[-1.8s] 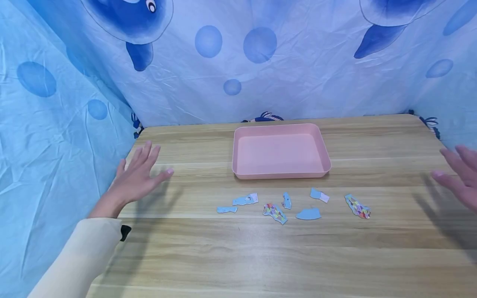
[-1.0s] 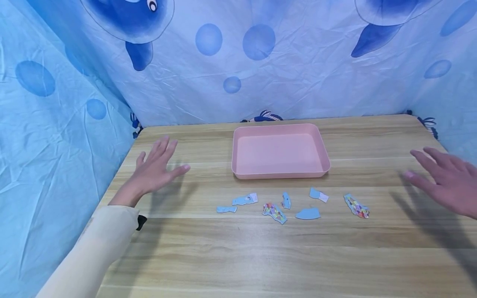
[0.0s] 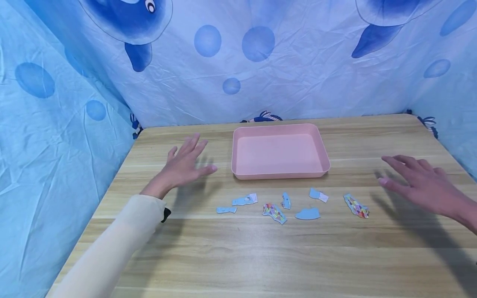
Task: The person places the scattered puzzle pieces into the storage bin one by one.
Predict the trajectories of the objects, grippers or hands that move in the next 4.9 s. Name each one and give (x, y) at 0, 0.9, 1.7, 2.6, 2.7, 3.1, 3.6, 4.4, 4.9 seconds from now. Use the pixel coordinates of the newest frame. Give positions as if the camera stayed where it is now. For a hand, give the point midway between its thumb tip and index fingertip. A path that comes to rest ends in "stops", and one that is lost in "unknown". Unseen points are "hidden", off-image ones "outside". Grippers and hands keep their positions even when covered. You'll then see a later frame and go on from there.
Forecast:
left hand: (206, 153) (229, 165) (233, 165) stops
right hand: (381, 168) (354, 188) (347, 198) (349, 201) (348, 202) (348, 203) (347, 206) (347, 209) (345, 204)

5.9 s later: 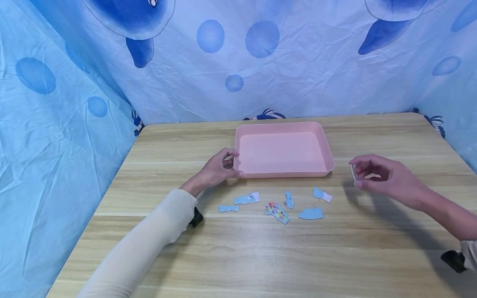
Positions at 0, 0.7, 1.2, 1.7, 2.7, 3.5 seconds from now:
multicolored patterned puzzle piece: (354, 174) (352, 158) (338, 139) (324, 132) (288, 122) (270, 118)
right hand: (353, 174) (349, 155) (336, 138) (321, 128) (284, 119) (264, 117)

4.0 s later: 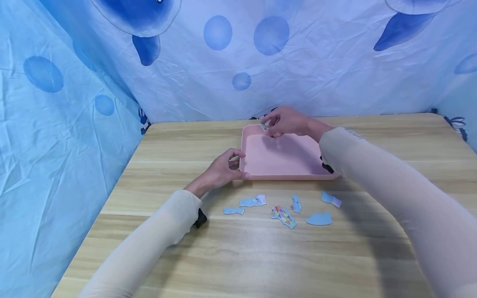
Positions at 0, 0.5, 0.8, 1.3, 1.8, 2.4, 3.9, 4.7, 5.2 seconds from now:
multicolored patterned puzzle piece: (265, 128) (263, 138) (262, 140) (260, 140) (261, 141) (266, 142) stops
right hand: (260, 128) (257, 137) (256, 139) (254, 141) (254, 137) (258, 140) (276, 154) (290, 172) (302, 190)

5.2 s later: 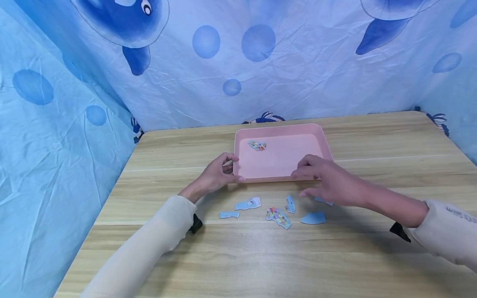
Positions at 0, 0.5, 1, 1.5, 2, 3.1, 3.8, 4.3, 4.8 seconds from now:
plain light blue puzzle piece: (313, 219) (313, 219) (313, 219) (313, 219) (313, 219) (315, 225) (318, 228) (316, 228) (314, 222)
right hand: (293, 190) (302, 200) (309, 214) (312, 223) (312, 227) (315, 231) (318, 233) (316, 233) (314, 226)

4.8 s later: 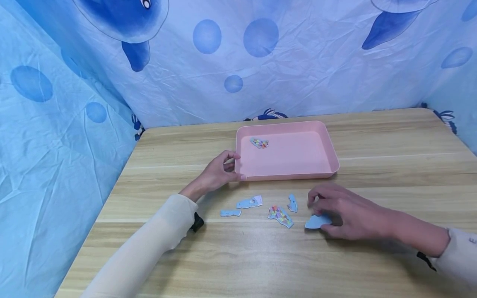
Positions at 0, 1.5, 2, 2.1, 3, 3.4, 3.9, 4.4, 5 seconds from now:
plain light blue puzzle piece: (317, 222) (296, 156) (292, 145) (290, 142) (277, 131) (274, 138) (276, 136) (275, 141) (276, 145)
right hand: (317, 226) (298, 159) (293, 147) (292, 144) (278, 131) (274, 137) (276, 136) (276, 140) (277, 144)

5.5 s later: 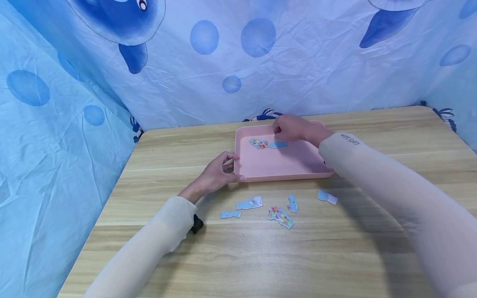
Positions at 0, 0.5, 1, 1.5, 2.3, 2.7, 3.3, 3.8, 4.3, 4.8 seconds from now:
right hand: (275, 135) (275, 136) (284, 132) (296, 145) (321, 169) (325, 188) (328, 199) (324, 199) (324, 202) (326, 204)

